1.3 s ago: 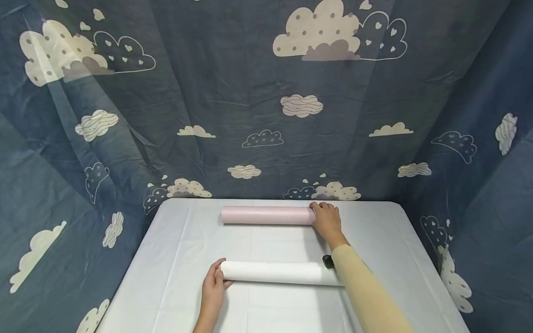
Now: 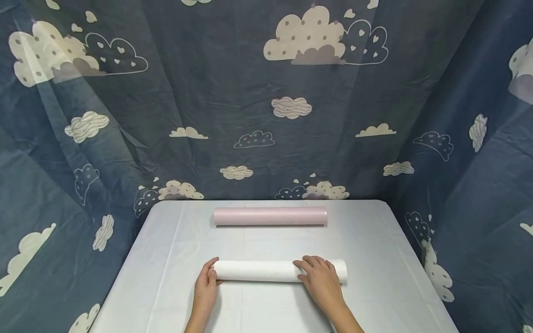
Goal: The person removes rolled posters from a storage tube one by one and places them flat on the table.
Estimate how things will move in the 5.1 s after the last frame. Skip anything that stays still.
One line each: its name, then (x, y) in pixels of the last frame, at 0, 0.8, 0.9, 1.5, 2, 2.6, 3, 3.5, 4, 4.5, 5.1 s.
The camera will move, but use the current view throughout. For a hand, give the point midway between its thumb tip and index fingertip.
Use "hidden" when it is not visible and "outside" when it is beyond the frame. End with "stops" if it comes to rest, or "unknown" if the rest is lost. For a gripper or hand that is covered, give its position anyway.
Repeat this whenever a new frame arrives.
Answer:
racing poster with white back: (280, 271) (280, 273) (280, 273) (279, 274) (274, 281) (280, 285) (278, 284) (270, 282) (275, 281) (275, 282) (280, 282)
left hand: (224, 261) (263, 263) (265, 266) (267, 273) (269, 286) (279, 300) (285, 303) (289, 299) (298, 304) stops
right hand: (303, 268) (304, 271) (304, 271) (301, 266) (297, 259) (290, 265) (283, 263) (279, 261) (295, 277) (300, 280) (311, 282)

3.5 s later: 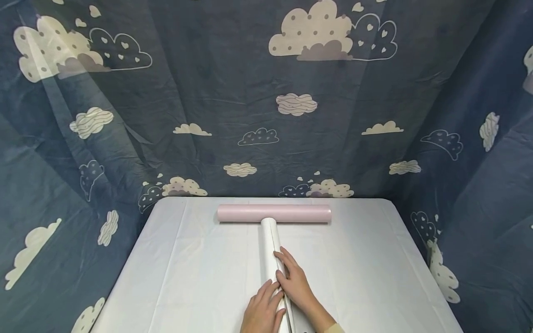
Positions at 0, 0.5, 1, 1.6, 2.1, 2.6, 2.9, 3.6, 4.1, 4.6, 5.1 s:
racing poster with white back: (273, 280) (278, 280) (278, 280) (283, 281) (284, 280) stops
left hand: (291, 297) (301, 303) (300, 305) (302, 306) (301, 299) (291, 299) (286, 298) (283, 300) (280, 299) (275, 301) (275, 298)
right hand: (282, 260) (299, 275) (303, 279) (314, 281) (319, 281) (322, 283) (324, 281) (327, 282) (332, 282) (334, 282) (340, 281)

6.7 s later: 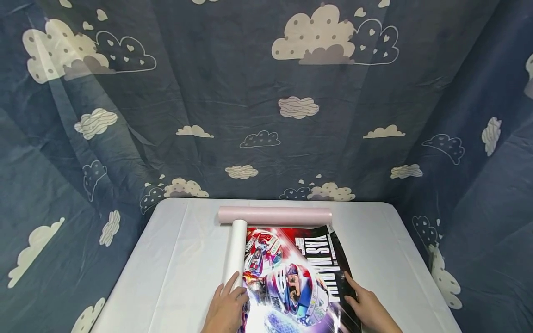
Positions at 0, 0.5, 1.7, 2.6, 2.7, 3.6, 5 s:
racing poster with white back: (286, 282) (284, 282) (283, 283) (281, 284) (280, 284) (276, 285) (271, 289)
left hand: (252, 302) (247, 299) (228, 299) (220, 299) (215, 297) (198, 279) (176, 270)
right hand: (351, 284) (353, 283) (360, 285) (368, 287) (368, 287) (367, 287) (381, 283)

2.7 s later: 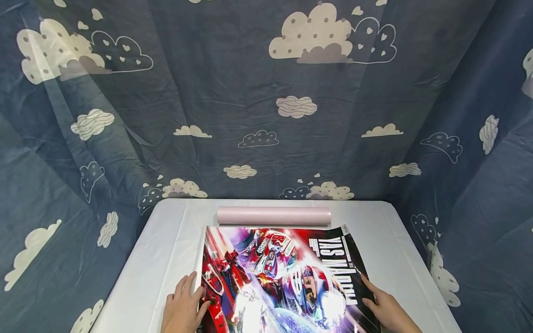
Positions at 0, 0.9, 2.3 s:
left hand: (214, 298) (197, 280) (175, 271)
right hand: (367, 286) (367, 286) (380, 282)

